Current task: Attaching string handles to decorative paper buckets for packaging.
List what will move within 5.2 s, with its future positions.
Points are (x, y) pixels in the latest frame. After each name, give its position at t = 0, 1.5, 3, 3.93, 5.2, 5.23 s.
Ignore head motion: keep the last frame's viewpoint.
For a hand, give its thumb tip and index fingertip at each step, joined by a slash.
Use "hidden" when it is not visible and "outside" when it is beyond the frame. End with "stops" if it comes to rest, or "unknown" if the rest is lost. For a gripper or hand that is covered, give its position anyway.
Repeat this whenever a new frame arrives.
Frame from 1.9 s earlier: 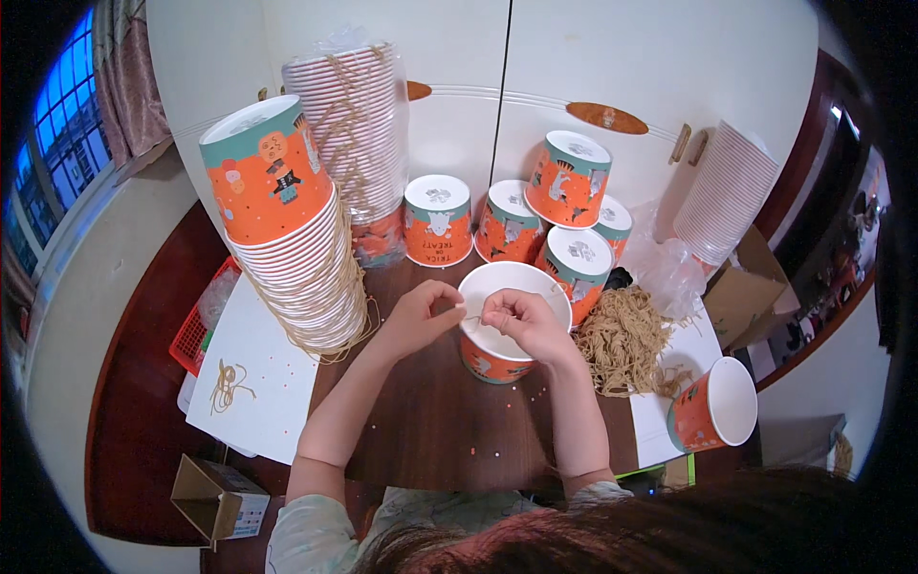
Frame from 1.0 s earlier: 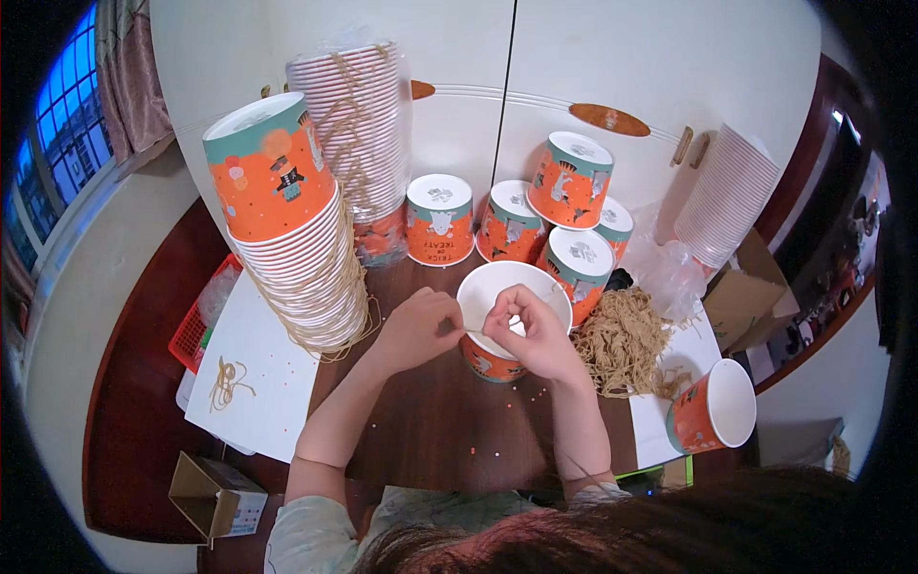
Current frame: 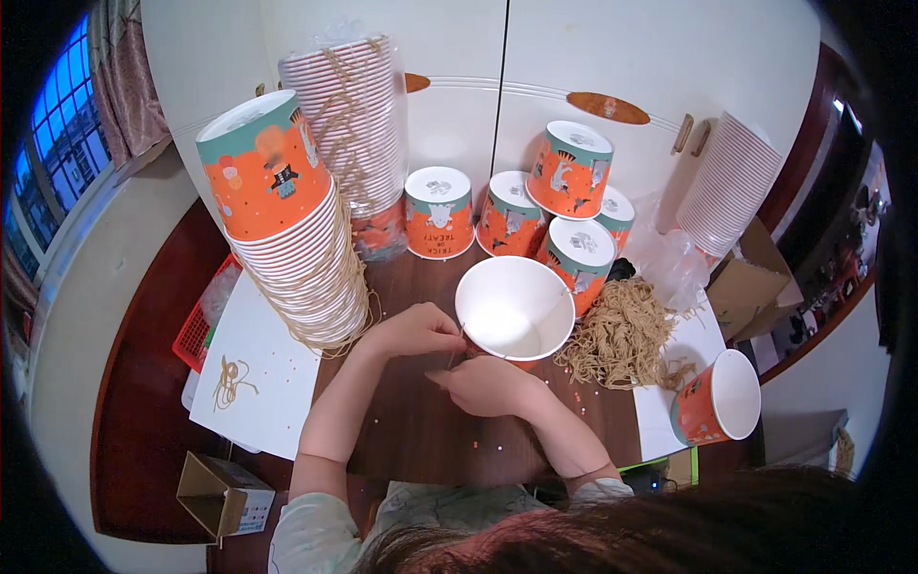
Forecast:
orange Halloween paper bucket: (514, 314) (514, 307) (257, 101) (268, 160) stops
orange Halloween paper bucket: (578, 263) (578, 263) (578, 263) (578, 263) (493, 265) (492, 267)
left hand: (457, 346)/(456, 348) (457, 321)/(458, 328) (205, 171)/(202, 161) (273, 183)/(211, 155) (425, 263)/(426, 250) (424, 264)/(425, 252)
right hand: (451, 392)/(442, 381) (458, 397)/(455, 397) (299, 251)/(295, 242) (475, 331)/(470, 316) (578, 243)/(566, 244) (577, 246)/(565, 246)

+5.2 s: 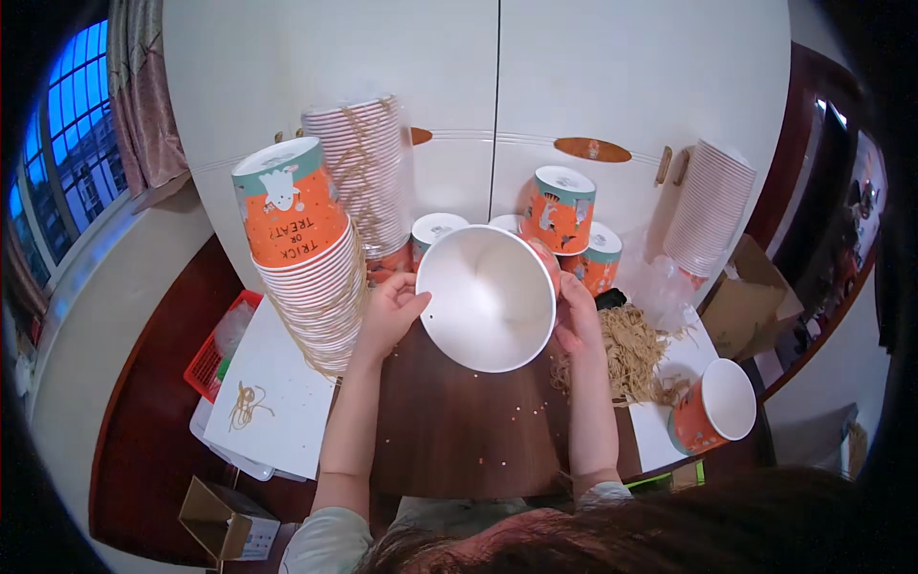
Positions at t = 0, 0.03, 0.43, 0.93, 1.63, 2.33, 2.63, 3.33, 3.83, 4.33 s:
orange Halloween paper bucket: (488, 297) (487, 298) (461, 328) (476, 348) (504, 362) stops
piece of tan twine: hidden hidden hidden (556, 375) (523, 326) (477, 335) (476, 339) (466, 349) (460, 355) (458, 354)
left hand: (428, 294)/(429, 283) (427, 294)/(428, 285) (410, 304)/(409, 302) (429, 321)/(427, 319) (459, 334)/(457, 338) (457, 328)/(458, 330) (468, 336)/(473, 347) (454, 341)/(453, 335) (451, 343)/(454, 340) (450, 360)/(451, 350)
right hand: (561, 274)/(550, 275) (560, 276)/(550, 277) (555, 343)/(552, 336) (563, 377)/(557, 369) (524, 321)/(524, 320) (492, 338)/(491, 333) (490, 341)/(488, 336) (478, 348)/(481, 345) (473, 350)/(473, 349) (468, 350)/(469, 348)

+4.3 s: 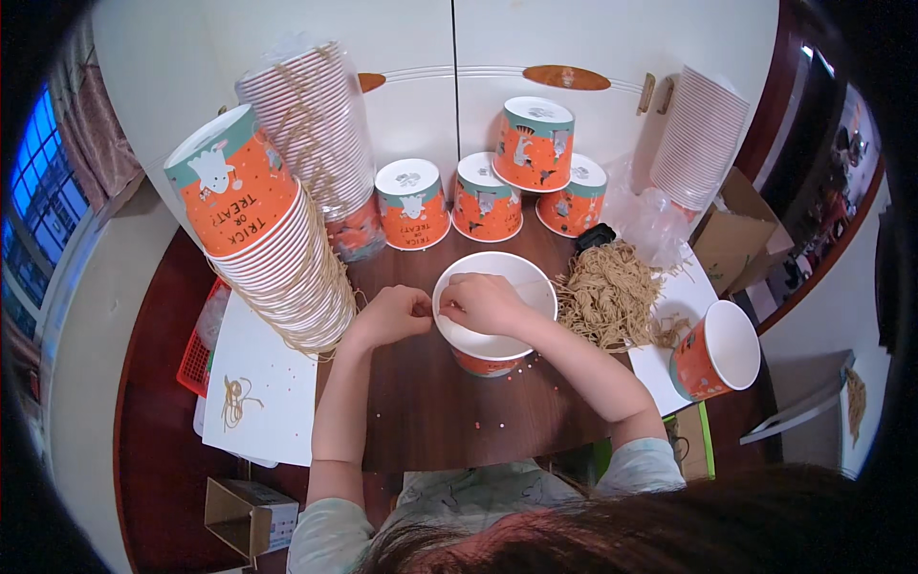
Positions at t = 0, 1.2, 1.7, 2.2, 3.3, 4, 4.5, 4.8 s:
orange Halloween paper bucket: (493, 314) (456, 319) (446, 324) (482, 320) (491, 314) stops
piece of tan twine: (438, 314) (444, 304) (432, 313) (452, 246) (437, 321) (446, 289) stops
left hand: (429, 322)/(430, 310) (372, 303)/(369, 301) (393, 284)/(397, 282) (450, 284)/(461, 287) (443, 310)/(449, 278) (430, 301)/(422, 276) (451, 316)/(447, 310) (437, 307)/(436, 302)
right hand: (448, 309)/(449, 306) (509, 285)/(512, 275) (476, 289)/(466, 280) (499, 245)/(485, 234) (453, 315)/(457, 305) (466, 308)/(470, 304) (465, 302)/(470, 296) (460, 304)/(466, 297)

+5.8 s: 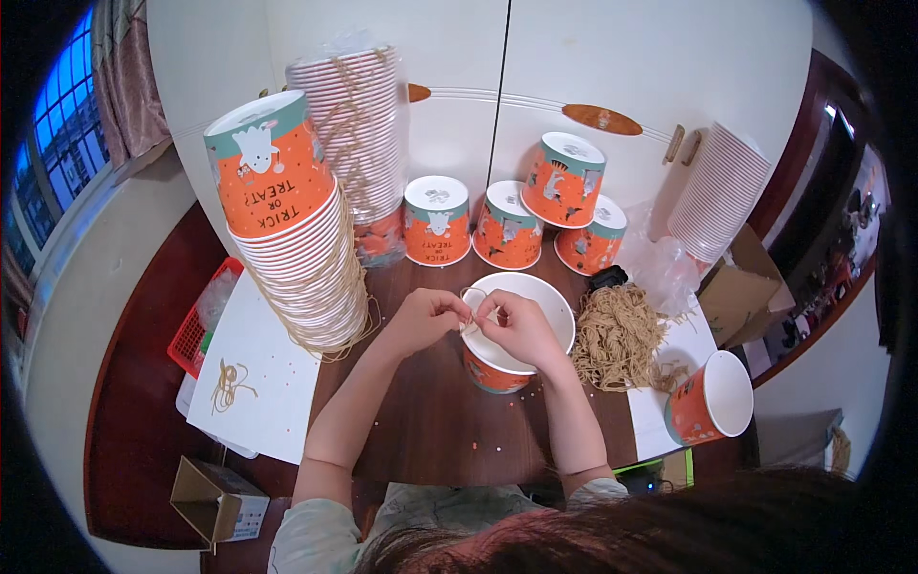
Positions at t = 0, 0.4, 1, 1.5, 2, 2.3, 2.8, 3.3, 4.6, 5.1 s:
orange Halloween paper bucket: (514, 331) (515, 332) (511, 331) (493, 339) stops
piece of tan twine: (470, 311) (473, 310) (466, 320) (463, 323) (462, 332) (462, 332) (462, 337) (472, 331) (466, 329) (464, 323)
left hand: (462, 320)/(465, 315) (468, 319)/(471, 310) (454, 319)/(467, 297) (463, 314)/(466, 291) (465, 318)/(469, 293) (464, 318)/(469, 294) (465, 324)/(470, 290) (467, 330)/(468, 322) (465, 322)/(467, 320) (464, 314)/(464, 315)
right hand: (481, 322)/(485, 317) (481, 322)/(486, 317) (481, 323)/(485, 319) (496, 310)/(500, 285) (482, 324)/(480, 306) (479, 323)/(479, 314) (480, 323)/(480, 321) (487, 312)/(489, 311) unknown

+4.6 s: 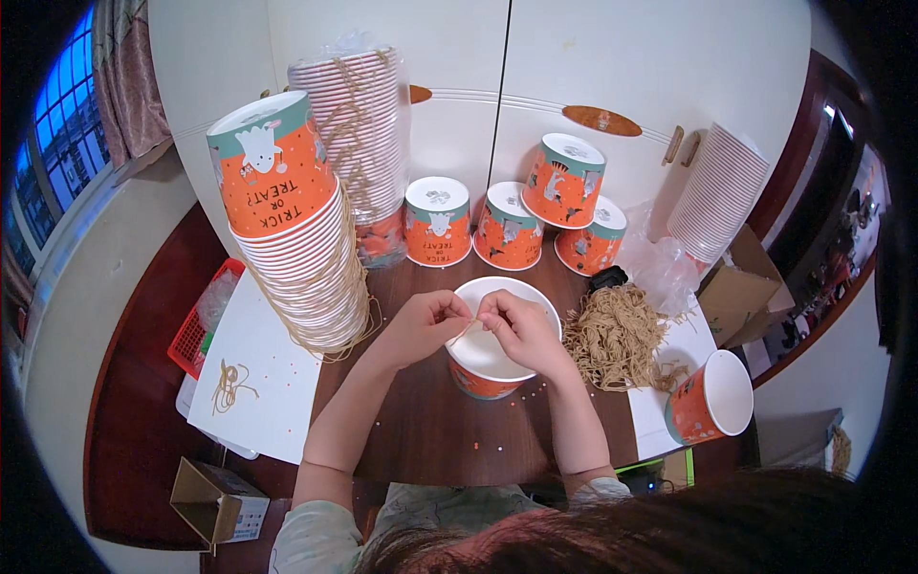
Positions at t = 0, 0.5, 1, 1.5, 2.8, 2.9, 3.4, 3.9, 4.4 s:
orange Halloween paper bucket: (499, 337) (499, 336) (491, 326) (485, 327) (473, 354) (473, 353) (477, 351) (476, 350) (504, 306)
piece of tan twine: (468, 329) (466, 323) (460, 308) (424, 365) (430, 444) (429, 445) (435, 444) (502, 464) (503, 429)
left hand: (467, 322)/(469, 320) (466, 314)/(466, 315) (437, 290)/(435, 289) (420, 325)/(420, 318) (432, 408)/(440, 407) (433, 402)/(440, 400) (437, 393)/(443, 396) (459, 301)/(455, 279) (464, 270)/(459, 264)

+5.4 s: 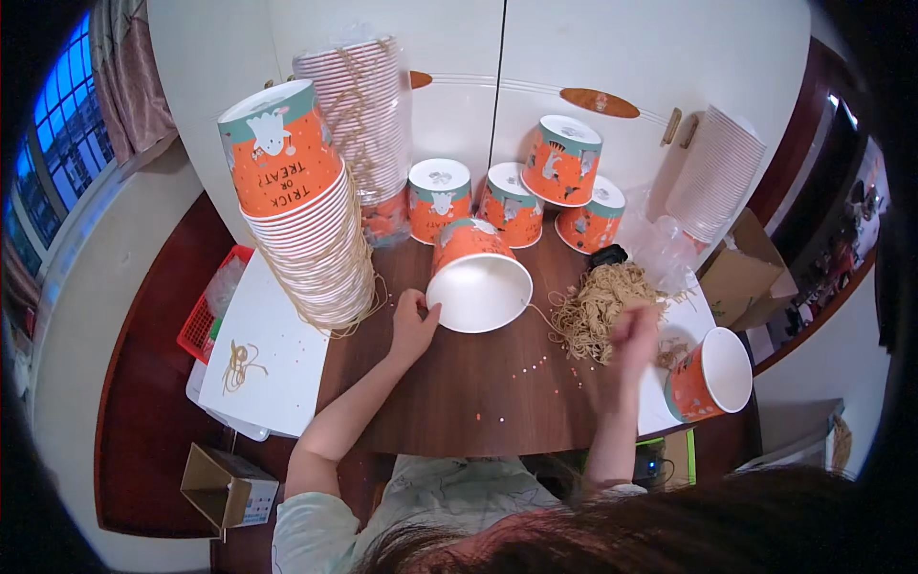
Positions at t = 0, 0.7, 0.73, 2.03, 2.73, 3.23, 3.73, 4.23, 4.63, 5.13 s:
orange Halloween paper bucket: (478, 277) (492, 280) (492, 281) (531, 272) (518, 287) (522, 320) stops
piece of tan twine: (548, 320) (537, 334) (537, 336) (481, 366) (491, 340) (486, 365) stops
left hand: (436, 304)/(423, 303) (444, 328)/(435, 321) (444, 328)/(435, 320) (457, 351)/(453, 346) (475, 303)/(463, 300) (469, 346)/(459, 347) stops
right hand: (641, 307)/(625, 307) (481, 321)/(468, 331) (481, 323)/(468, 333) (470, 350)/(470, 343) (505, 302)/(500, 299) (477, 333)/(476, 326) (475, 340)/(476, 332) stops

